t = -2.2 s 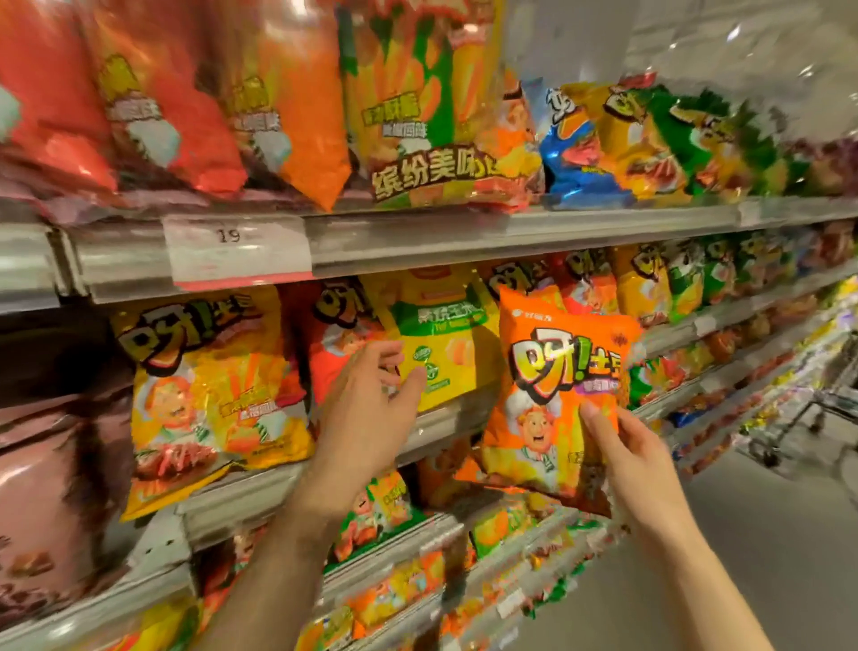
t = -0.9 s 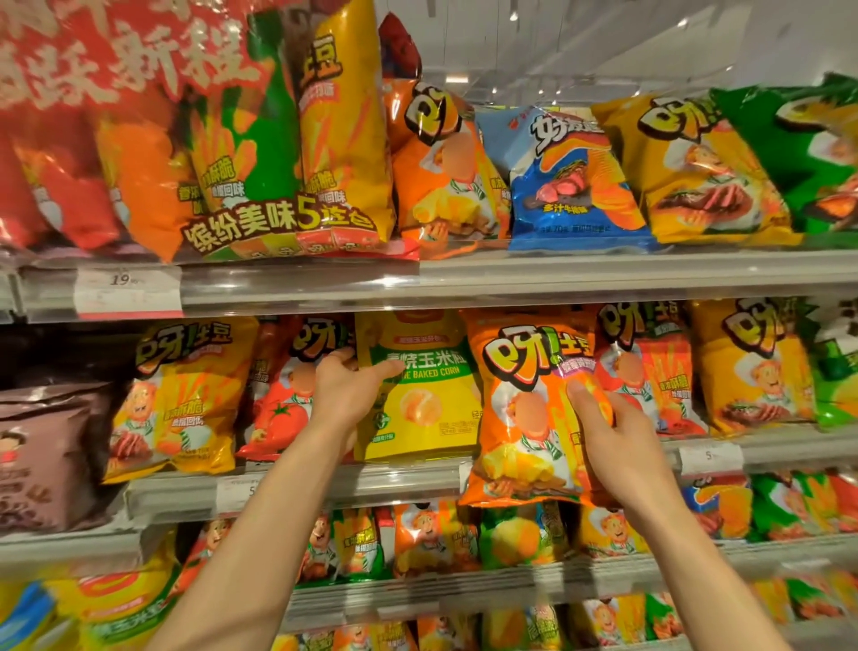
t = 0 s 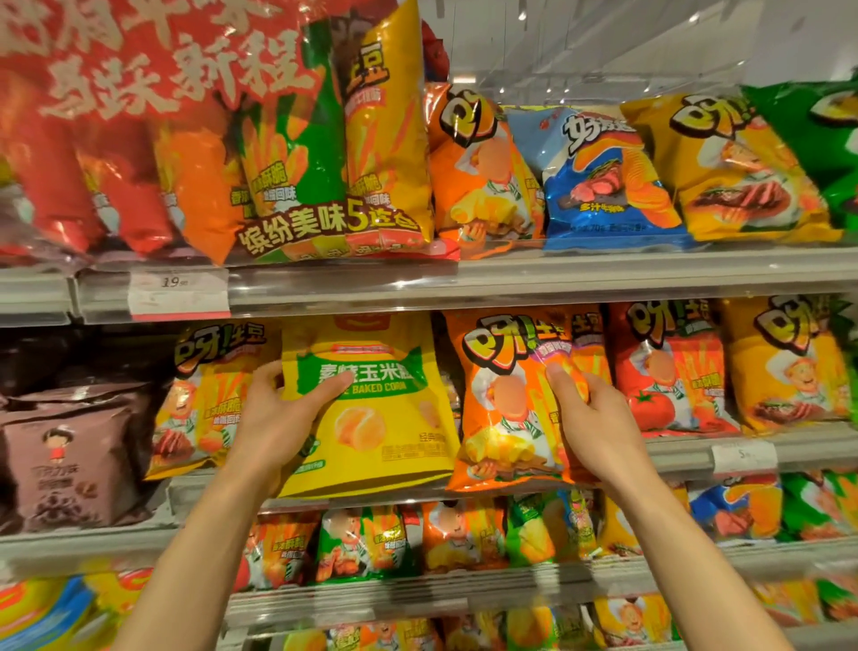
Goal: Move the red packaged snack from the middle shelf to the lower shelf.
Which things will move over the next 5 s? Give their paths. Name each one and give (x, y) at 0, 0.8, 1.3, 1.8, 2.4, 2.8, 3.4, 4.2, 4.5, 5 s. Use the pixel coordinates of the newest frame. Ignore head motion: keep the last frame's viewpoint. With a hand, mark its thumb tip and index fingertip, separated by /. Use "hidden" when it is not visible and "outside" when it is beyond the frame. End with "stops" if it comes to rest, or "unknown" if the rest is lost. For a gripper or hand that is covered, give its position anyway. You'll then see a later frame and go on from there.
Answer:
orange potato snack bag: (516, 400) (439, 379) (447, 374) (447, 374) (447, 374) hidden hidden hidden hidden hidden
yellow corn pouch with green band: (365, 400) (292, 412) (311, 430) (311, 513) (2, 632) outside outside outside outside outside
left hand: (348, 373)/(306, 358) (262, 399)/(225, 376) (278, 437)/(230, 401) (269, 547)/(236, 511) outside outside outside outside outside outside
right hand: (550, 361)/(554, 374) (441, 386)/(463, 359) (424, 397)/(433, 398) (343, 549)/(369, 497) outside/(69, 605) outside outside outside outside outside

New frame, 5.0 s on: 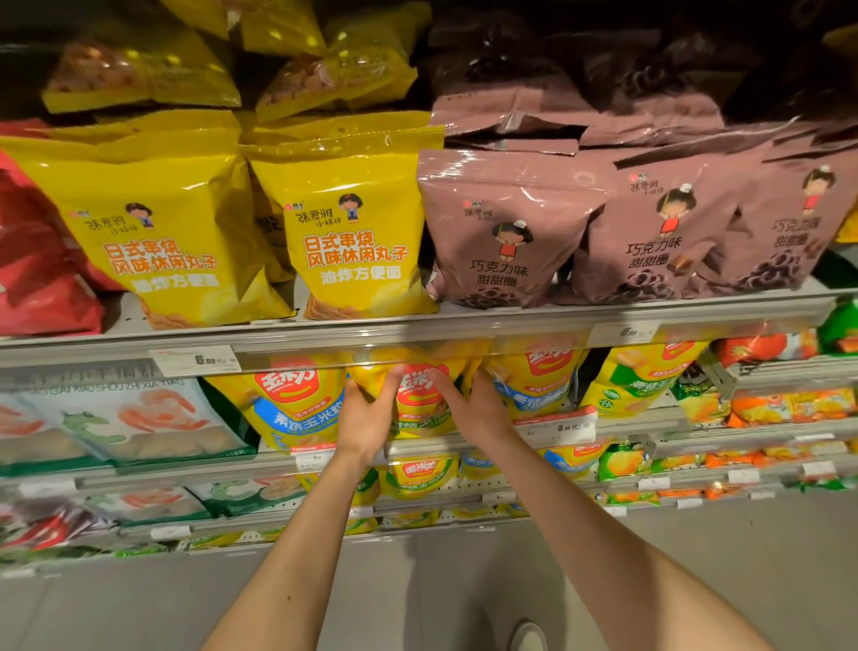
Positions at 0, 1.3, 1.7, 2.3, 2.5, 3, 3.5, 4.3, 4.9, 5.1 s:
yellow corn pouch with green band: (646, 376) (646, 376) (646, 376) (649, 371) (652, 371) (644, 371) (654, 372) (699, 393) (562, 444) (456, 459)
left hand: (399, 362)/(379, 383) (387, 387)/(365, 379) (418, 430)/(410, 433) (651, 375)/(609, 342) (665, 360)/(648, 363) (655, 363)/(616, 380) (655, 389)/(653, 396) (704, 412)/(698, 394) (543, 483)/(508, 437) (433, 523)/(395, 450)
right hand: (433, 366)/(447, 365) (552, 396)/(548, 399) (658, 397)/(661, 396) (673, 376)/(688, 342) (661, 380)/(690, 338) (666, 383)/(691, 347) (692, 383)/(701, 362) (722, 411)/(720, 393) (589, 471)/(602, 447) (470, 490)/(491, 466)

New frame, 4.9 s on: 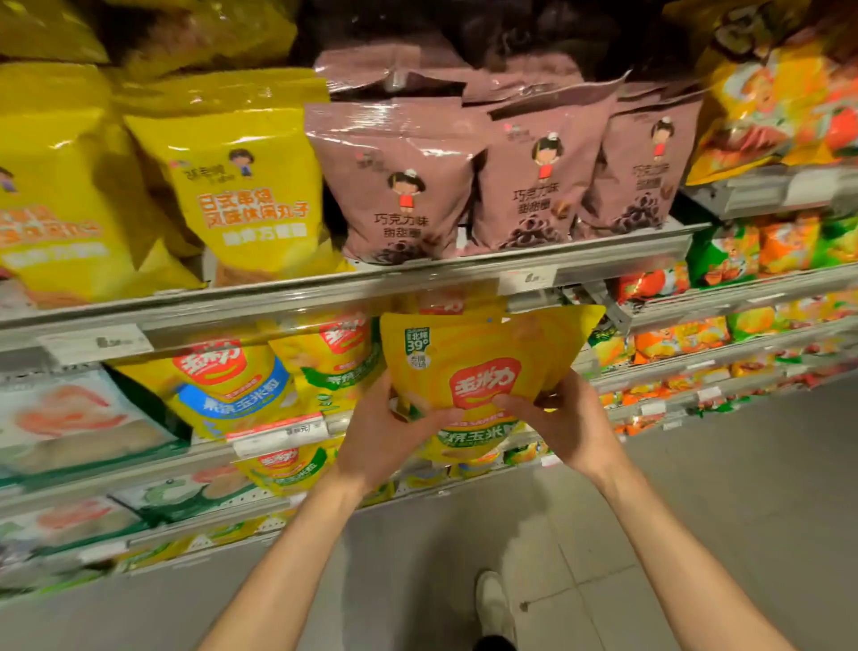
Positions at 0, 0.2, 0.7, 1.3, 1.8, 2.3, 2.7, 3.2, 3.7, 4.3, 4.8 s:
yellow corn pouch with green band: (335, 356) (335, 356) (335, 356) (359, 332) (366, 335) stops
yellow corn pouch with green band: (483, 383) (382, 413) (205, 469) (154, 457) (120, 464) (98, 466) (86, 469) (79, 488) (140, 469) (232, 386) (237, 369)
yellow corn pouch with blue band: (221, 383) (221, 383) (221, 383) (221, 383) (247, 376) (242, 375) (234, 383) (250, 436) (345, 442) (400, 428) (381, 424)
left hand: (464, 414)/(432, 380) (368, 465)/(327, 409) (208, 512)/(179, 486) (161, 495)/(119, 471) (126, 500)/(85, 483) (101, 498)/(68, 480) (89, 498)/(53, 478) (75, 529)/(47, 506) (133, 512)/(108, 491) (219, 416)/(194, 393) (231, 385)/(209, 373)
right hand: (502, 396)/(516, 380) (403, 434)/(421, 410) (301, 433)/(313, 402) (314, 400)/(301, 374) (247, 382)/(291, 331) (220, 395)/(272, 361) (223, 373)/(252, 364) (253, 445)/(263, 412) (355, 459)/(369, 432) (406, 449)/(421, 420) (391, 444)/(404, 420)

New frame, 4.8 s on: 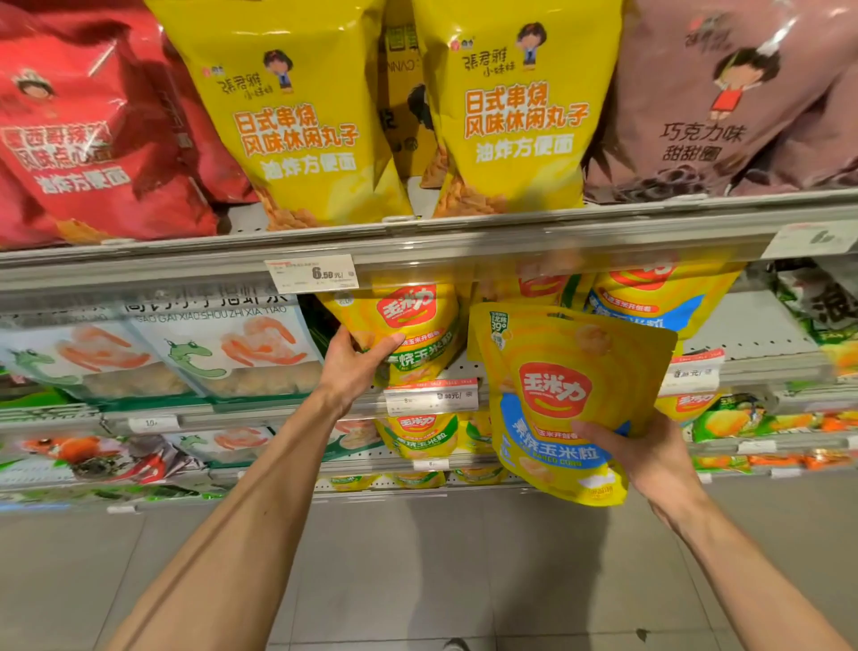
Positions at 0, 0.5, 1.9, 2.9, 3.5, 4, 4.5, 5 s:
yellow corn pouch with green band: (405, 322) (400, 324) (436, 330) stops
yellow corn pouch with blue band: (563, 403) (561, 399) outside (805, 296) (783, 295) stops
left hand: (401, 338)/(377, 323) (383, 372)/(353, 357) outside/(842, 306) (836, 267)/(789, 311) (787, 305)/(751, 286) (771, 325)/(747, 297) (854, 356)/(844, 348) outside
right hand: (573, 428)/(590, 402) (571, 423)/(585, 397) outside (847, 279)/(850, 261) (821, 297)/(825, 283) (843, 303)/(832, 285) outside outside

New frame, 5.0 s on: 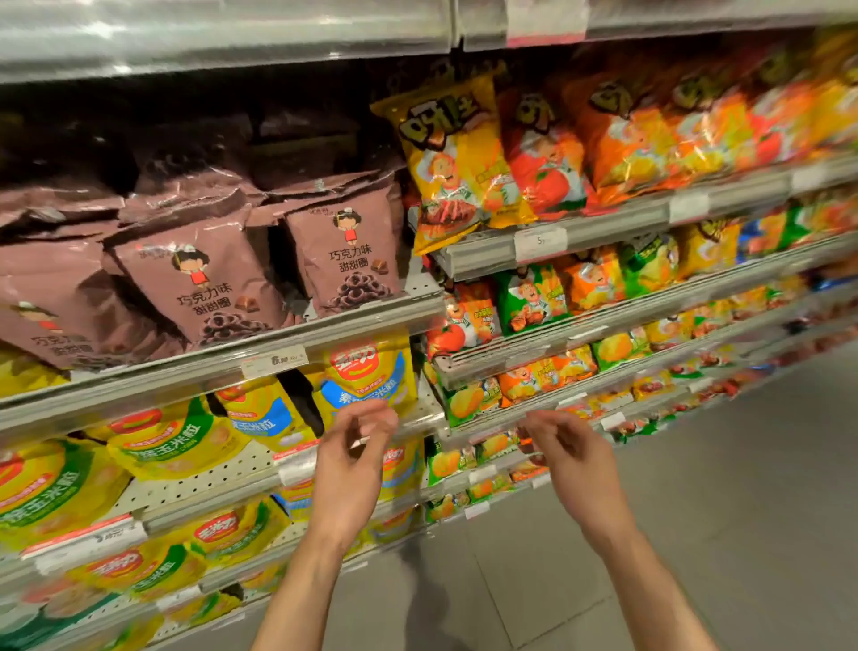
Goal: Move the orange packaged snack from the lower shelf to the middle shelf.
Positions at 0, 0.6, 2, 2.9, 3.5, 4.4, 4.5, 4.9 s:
left hand: (388, 417)/(389, 408) (716, 352)/(687, 345) outside/(851, 178) outside outside outside outside outside
right hand: (532, 422)/(526, 418) (817, 383)/(812, 378) outside outside outside outside outside outside

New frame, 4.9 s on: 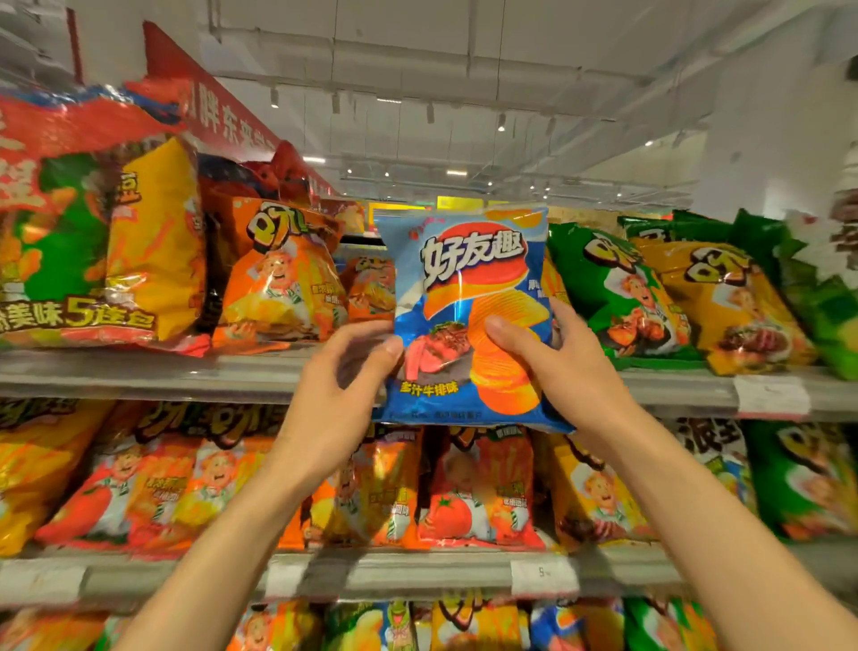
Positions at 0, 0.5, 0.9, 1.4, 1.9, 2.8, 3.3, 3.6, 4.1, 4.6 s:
blue potato chip bag: (469, 318) (660, 434) outside outside outside outside outside outside outside outside
left hand: (397, 340)/(401, 327) (520, 470)/(505, 451) (757, 534)/(762, 519) outside outside outside outside outside outside outside
right hand: (497, 320)/(507, 294) (731, 468)/(702, 421) outside outside outside outside outside outside outside outside

